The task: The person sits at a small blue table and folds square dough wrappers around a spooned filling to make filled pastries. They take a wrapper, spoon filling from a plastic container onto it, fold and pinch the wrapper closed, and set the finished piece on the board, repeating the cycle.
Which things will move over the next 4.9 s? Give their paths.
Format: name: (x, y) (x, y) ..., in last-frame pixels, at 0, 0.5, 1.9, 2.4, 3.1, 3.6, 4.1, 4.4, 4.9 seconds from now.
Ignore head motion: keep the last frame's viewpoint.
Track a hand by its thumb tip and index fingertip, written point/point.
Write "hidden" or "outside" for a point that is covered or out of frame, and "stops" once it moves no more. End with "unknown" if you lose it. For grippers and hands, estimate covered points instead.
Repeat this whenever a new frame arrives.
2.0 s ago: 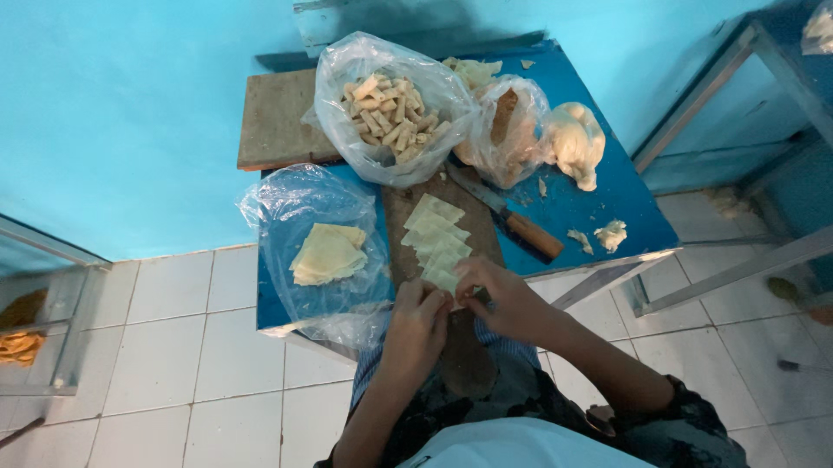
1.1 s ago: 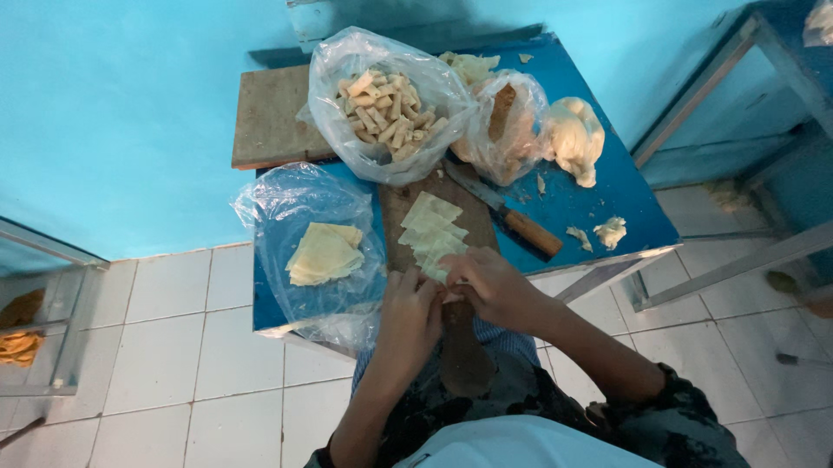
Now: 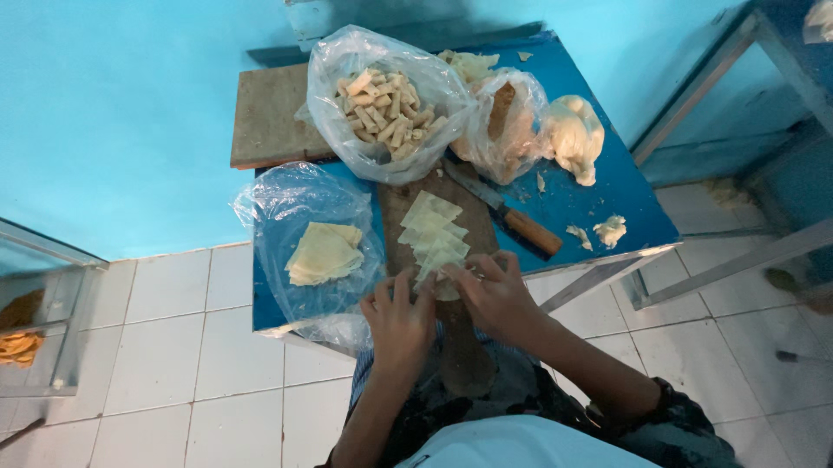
white plastic spoon: hidden hidden hidden (498, 121) (516, 120) (518, 199) (467, 284) (465, 284) (474, 281)
square dough wrapper: (440, 278) (458, 260) hidden hidden hidden hidden hidden hidden hidden
left hand: (428, 298)/(430, 274) (440, 281)/(420, 245) (430, 292)/(420, 279) (426, 294)/(411, 286) (431, 293)/(423, 281) (433, 295)/(425, 278) (434, 286)/(424, 272) (432, 288)/(422, 271) (433, 293)/(422, 274)
right hand: (463, 291)/(447, 269) (459, 261)/(467, 219) (492, 136)/(502, 109) (508, 112)/(514, 84) (549, 108)/(583, 85) (560, 187)/(585, 163) (507, 315)/(520, 312) (512, 325)/(524, 321) (523, 327)/(528, 317)

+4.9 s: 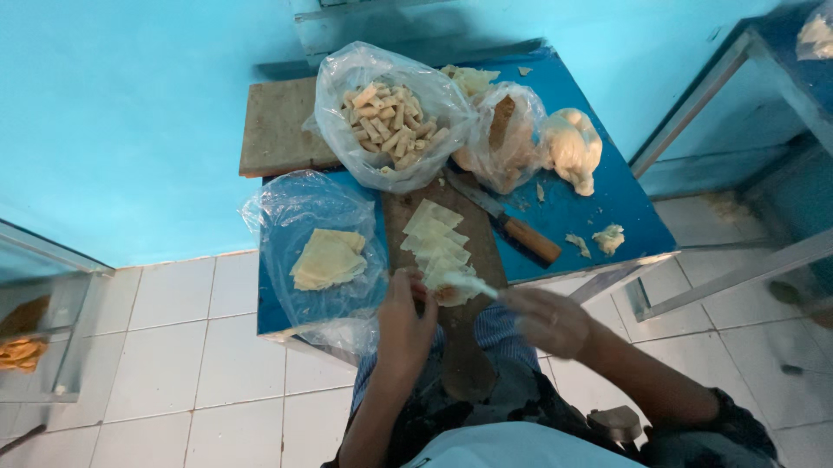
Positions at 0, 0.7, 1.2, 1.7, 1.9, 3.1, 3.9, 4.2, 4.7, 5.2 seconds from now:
square dough wrapper: (453, 292) (451, 289) (446, 281) (446, 284) (444, 287) (441, 275) (439, 271) (434, 262) (442, 247) hidden
left hand: (431, 295)/(420, 276) (431, 292)/(428, 284) (436, 294)/(427, 277) (436, 297)/(434, 277) (437, 306)/(433, 277) (434, 288)/(437, 281) (425, 280)/(432, 271) (429, 268)/(425, 244) (436, 262)/(417, 229) (428, 278)/(407, 254)
right hand: (518, 327)/(523, 317) (474, 301)/(475, 258) (454, 294)/(461, 269) (460, 310)/(455, 273) (456, 302)/(446, 279) (451, 277)/(438, 240) (450, 274)/(441, 255) (457, 285)/(441, 255) (450, 252)/(462, 205) (463, 266)/(437, 226)

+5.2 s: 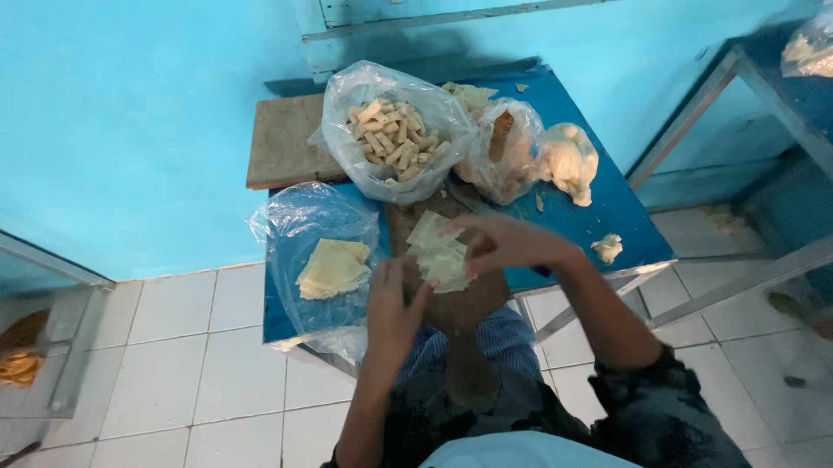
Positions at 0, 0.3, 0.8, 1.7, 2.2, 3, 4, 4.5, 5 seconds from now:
white plastic spoon: hidden hidden hidden hidden (524, 141) (478, 286) (498, 156) stops
square dough wrapper: (450, 278) (450, 278) (456, 279) (449, 294) (450, 299) (455, 295) (451, 290) (442, 289) (443, 289)
left hand: (434, 283)/(413, 259) (435, 296)/(417, 281) (437, 284)/(429, 271) (432, 303)/(425, 280) (429, 309)/(423, 288) (432, 301)/(423, 279) (438, 302)/(433, 298) stops
right hand: (468, 270)/(442, 231) (481, 155)/(491, 110) (499, 159)/(506, 141) (492, 145)/(503, 114) (560, 131)/(580, 114) (511, 303)/(521, 295) (486, 261)/(496, 230) (460, 297)/(468, 263) (462, 293)/(471, 265)

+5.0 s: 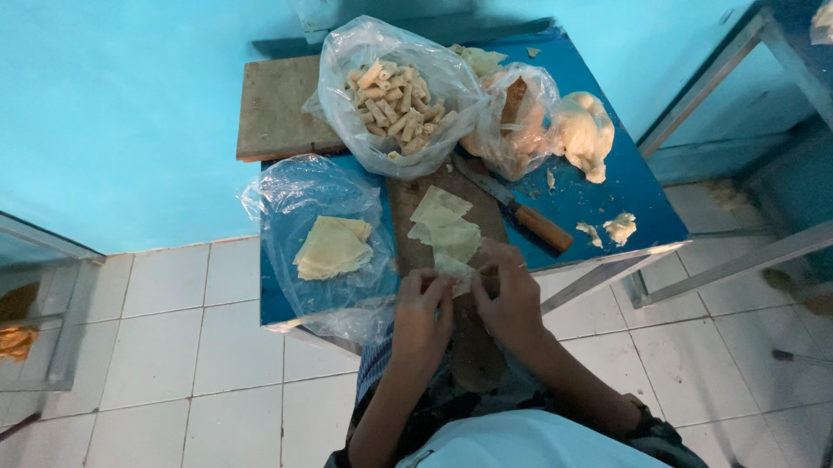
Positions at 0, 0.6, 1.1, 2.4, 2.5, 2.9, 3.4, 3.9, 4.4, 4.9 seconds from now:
square dough wrapper: (453, 273) (454, 279) (455, 274) (455, 267) (454, 266) (452, 257) (447, 246) (460, 262) hidden hidden
left hand: (446, 293)/(448, 282) (448, 294)/(448, 284) (456, 301)/(454, 283) (446, 274)/(450, 266) (444, 271)/(447, 265) (447, 269)/(446, 261) (439, 253)/(439, 225) (451, 260)/(434, 231) (465, 279)/(443, 256) (458, 272)/(442, 256)
right hand: (473, 278)/(484, 248) (470, 284)/(486, 251) (469, 291)/(467, 260) (465, 273)/(458, 229) (465, 269)/(456, 226) (463, 266)/(453, 237) (457, 259)/(452, 227) (467, 265)/(457, 215) (521, 126)/(534, 93) (512, 122)/(528, 93)

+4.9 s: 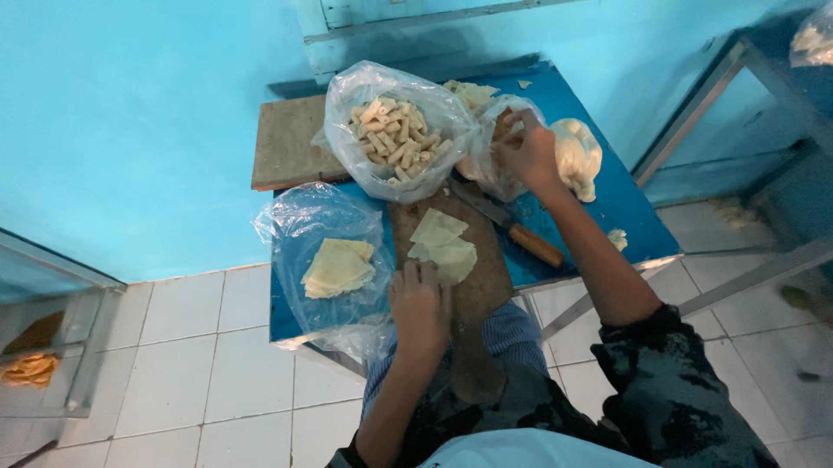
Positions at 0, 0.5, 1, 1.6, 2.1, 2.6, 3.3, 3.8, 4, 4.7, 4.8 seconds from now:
white plastic spoon: (501, 146) (504, 155) (532, 147) (483, 266) (467, 294) (541, 168) (502, 167) stops
square dough wrapper: (453, 263) (454, 263) (458, 265) (455, 279) (453, 280) (452, 281) (442, 281) stops
left hand: (448, 285)/(432, 270) (446, 281)/(437, 269) (446, 275)/(438, 269) (434, 290)/(421, 264) (430, 288)/(417, 262) (431, 287)/(426, 273) (436, 294)/(436, 286) (437, 294)/(434, 283) (435, 295)/(429, 278) (439, 305)/(437, 288) (441, 307)/(437, 288)
right hand: (496, 147)/(509, 121) (504, 142)/(527, 115) (571, 140)/(606, 122) (523, 254)/(544, 231) (512, 335)/(519, 325) (560, 186)/(579, 181) (463, 286)/(470, 243) (453, 289)/(463, 250) (451, 295)/(460, 265) (457, 297)/(447, 272) (455, 295)/(447, 269)

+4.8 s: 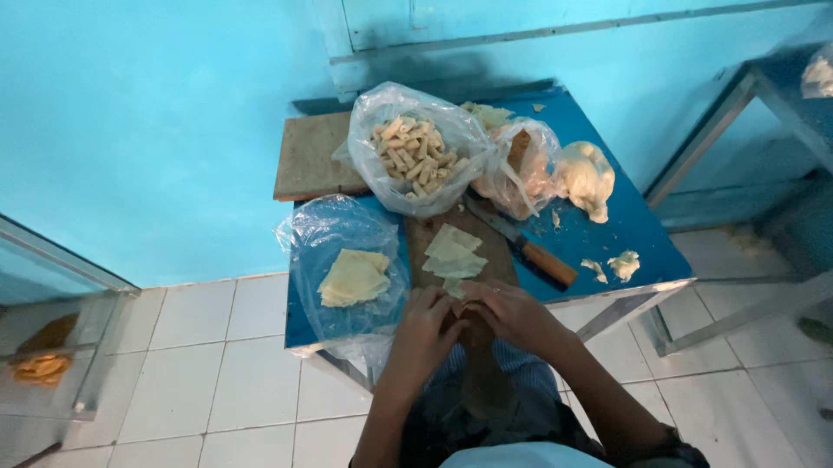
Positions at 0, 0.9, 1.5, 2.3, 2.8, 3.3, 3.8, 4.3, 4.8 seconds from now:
square dough wrapper: (457, 296) (463, 294) (462, 280) (447, 269) (468, 287) (396, 126) hidden hidden hidden
left hand: (458, 322)/(455, 303) (454, 305)/(458, 295) (452, 291)/(457, 286) (445, 280)/(438, 260) (465, 284)/(448, 259) (453, 274)/(429, 257) (454, 274)/(442, 262) (455, 275)/(445, 266) (461, 277)/(445, 261)
right hand: (472, 310)/(465, 285) (472, 307)/(459, 272) (470, 284)/(454, 255) (465, 285)/(450, 258) (473, 285)/(471, 237) (490, 182)/(513, 114) (522, 194)/(529, 167) (543, 172)/(548, 143) (517, 176)/(533, 139)

